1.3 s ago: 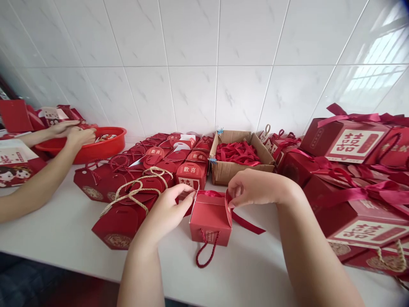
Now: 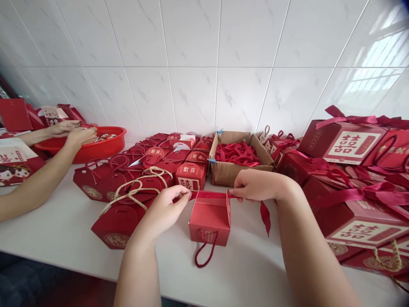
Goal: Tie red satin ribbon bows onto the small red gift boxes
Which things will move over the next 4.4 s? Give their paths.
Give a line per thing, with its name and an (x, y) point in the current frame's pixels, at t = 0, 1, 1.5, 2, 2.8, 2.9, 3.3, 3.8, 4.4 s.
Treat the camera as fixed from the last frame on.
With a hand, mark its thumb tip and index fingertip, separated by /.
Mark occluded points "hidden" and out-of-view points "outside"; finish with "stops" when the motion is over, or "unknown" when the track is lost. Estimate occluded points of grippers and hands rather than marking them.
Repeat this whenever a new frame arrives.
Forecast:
small red gift box with cord handle: (210, 222) (210, 222) (210, 222) (210, 222) (210, 222) (210, 222) (214, 214) (243, 203) (236, 207)
red satin ribbon: (214, 195) (211, 195) (212, 194) (211, 194) (213, 196) (213, 195) (218, 190) (245, 181) (239, 182)
left hand: (195, 193)/(194, 198) (190, 184)/(182, 198) (193, 179)/(191, 189) (192, 177)/(198, 188) (182, 180)/(193, 168) (185, 182)/(192, 168) (208, 139)/(216, 132) (228, 125)/(220, 114) (237, 123)/(241, 117)
right hand: (233, 194)/(246, 202) (235, 191)/(250, 200) (250, 187)/(247, 193) (240, 175)/(239, 178) (242, 165)/(237, 158) (243, 159)/(238, 156) (254, 134)/(252, 146) (273, 125)/(263, 132) (241, 138)/(238, 144)

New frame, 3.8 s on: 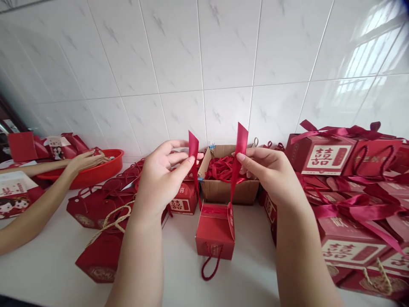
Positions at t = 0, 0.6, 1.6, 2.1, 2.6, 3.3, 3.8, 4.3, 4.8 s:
small red gift box with cord handle: (215, 233) (213, 241) (216, 234) (217, 239) stops
red satin ribbon: (216, 211) (204, 215) (202, 215) (205, 216) (204, 217) (202, 217) (203, 217) (216, 170) (214, 168)
left hand: (198, 157)/(193, 145) (203, 157)/(207, 150) (202, 154)/(204, 158) (197, 157)/(196, 157) (194, 153)/(196, 154) (193, 153)/(194, 154) (196, 153)/(196, 153) (221, 159)/(204, 135) (218, 161)/(215, 157)
right hand: (238, 155)/(234, 159) (207, 170)/(205, 176) (218, 159)/(213, 162) (227, 156)/(225, 156) (228, 156)/(225, 153) (224, 160)/(221, 156) (225, 159)/(222, 157) (219, 162)/(211, 157) (217, 159)/(212, 156)

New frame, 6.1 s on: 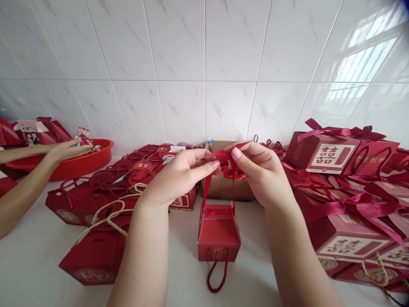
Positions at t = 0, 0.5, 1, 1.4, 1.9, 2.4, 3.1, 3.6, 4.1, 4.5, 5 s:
small red gift box with cord handle: (219, 235) (219, 235) (219, 235) (219, 235) (219, 235) (217, 240) (217, 238) (220, 244) (219, 241) (224, 248) (225, 254)
red satin ribbon: (224, 161) (221, 166) (226, 168) (220, 184) (220, 190) (221, 207) (221, 226) (223, 223) (220, 222) (223, 232) (223, 235)
left hand: (222, 161)/(224, 167) (221, 167)/(220, 177) (219, 174)/(221, 161) (188, 192)/(189, 175) (181, 203)/(183, 181) (169, 211)/(171, 189) (169, 217)/(168, 219) (180, 221)/(180, 227) (210, 221)/(211, 207) (215, 235)/(211, 211) (213, 226)/(211, 223)
right hand: (234, 150)/(232, 164) (233, 168)/(223, 175) (240, 156)/(237, 157) (255, 174)/(256, 184) (256, 178)/(257, 185) (290, 204)/(283, 210) (306, 275)/(301, 283) (303, 284)/(289, 286) (236, 226)/(244, 240) (237, 230)/(251, 247) (237, 233)/(253, 251)

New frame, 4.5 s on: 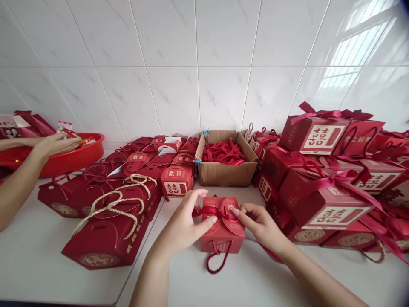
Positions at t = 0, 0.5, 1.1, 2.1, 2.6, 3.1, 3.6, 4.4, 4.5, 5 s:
small red gift box with cord handle: (222, 227) (223, 232) (222, 230) (221, 232) (223, 233) (234, 237) (241, 240) (235, 239) (234, 239) (236, 245)
red satin ribbon: (220, 213) (221, 216) (222, 214) (221, 219) (224, 220) (233, 222) (252, 209) (242, 215) (241, 214) (227, 218)
left hand: (213, 216)/(209, 195) (211, 208)/(209, 206) (207, 206)/(203, 210) (201, 220)/(193, 226) (202, 221)/(192, 225) (211, 228)/(210, 215) (241, 207)/(243, 209) (216, 215)/(205, 216) (217, 215)/(207, 226) (218, 229)/(211, 231)
right hand: (233, 209)/(247, 224) (233, 212)/(248, 228) (234, 211)/(249, 226) (240, 206)/(257, 220) (245, 213)/(261, 230) (261, 213)/(258, 219) (261, 214)/(251, 206) (240, 216)/(237, 221) (240, 216)/(238, 223) (235, 216)/(229, 219)

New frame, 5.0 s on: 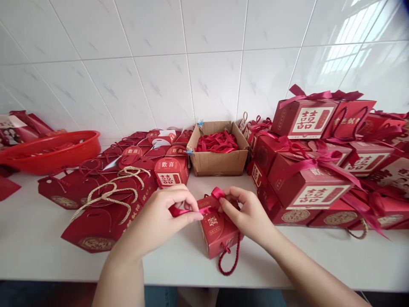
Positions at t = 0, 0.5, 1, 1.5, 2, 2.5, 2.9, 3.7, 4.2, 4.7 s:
small red gift box with cord handle: (220, 227) (223, 227) (223, 227) (222, 227) (220, 226) (219, 225) (219, 228) (219, 225) (219, 228) (208, 235)
red satin ribbon: (212, 203) (216, 198) (221, 191) (219, 195) (220, 198) (220, 199) (218, 203) (218, 205) (217, 202) (218, 212)
left hand: (202, 212)/(196, 215) (206, 195)/(214, 200) (228, 177)/(229, 166) (214, 197)/(216, 199) (222, 207)/(219, 199) (218, 206)/(217, 210) (219, 210)/(215, 216) (209, 205)/(218, 207) (213, 201)/(213, 196) (209, 210)/(214, 209)
right hand: (219, 201)/(215, 204) (220, 203)/(214, 203) (218, 202)/(222, 215) (219, 202)/(219, 213) (221, 204)/(217, 209) (224, 204)/(223, 202) (223, 206)/(221, 200) (222, 206)/(221, 208) (221, 206)/(215, 213) (218, 218)/(210, 213)

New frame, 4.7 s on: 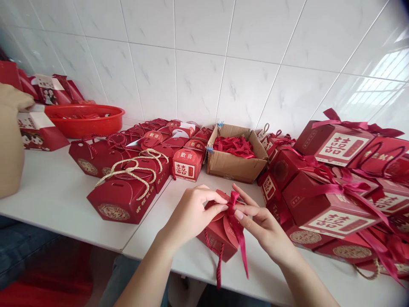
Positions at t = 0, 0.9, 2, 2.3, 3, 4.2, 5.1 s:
small red gift box with cord handle: (221, 229) (221, 229) (220, 222) (221, 222) (222, 222) (220, 216) (225, 219)
left hand: (225, 206)/(230, 207) (224, 203)/(228, 207) (216, 199)/(221, 197) (217, 203)/(221, 204) (222, 201)/(211, 208) (215, 193)/(215, 195) (235, 205)/(229, 210)
right hand: (235, 215)/(225, 209) (246, 203)/(237, 199) (244, 205)/(222, 214) (242, 207)/(221, 216) (244, 206)/(224, 218) (244, 203)/(224, 210) (239, 187)/(231, 189)

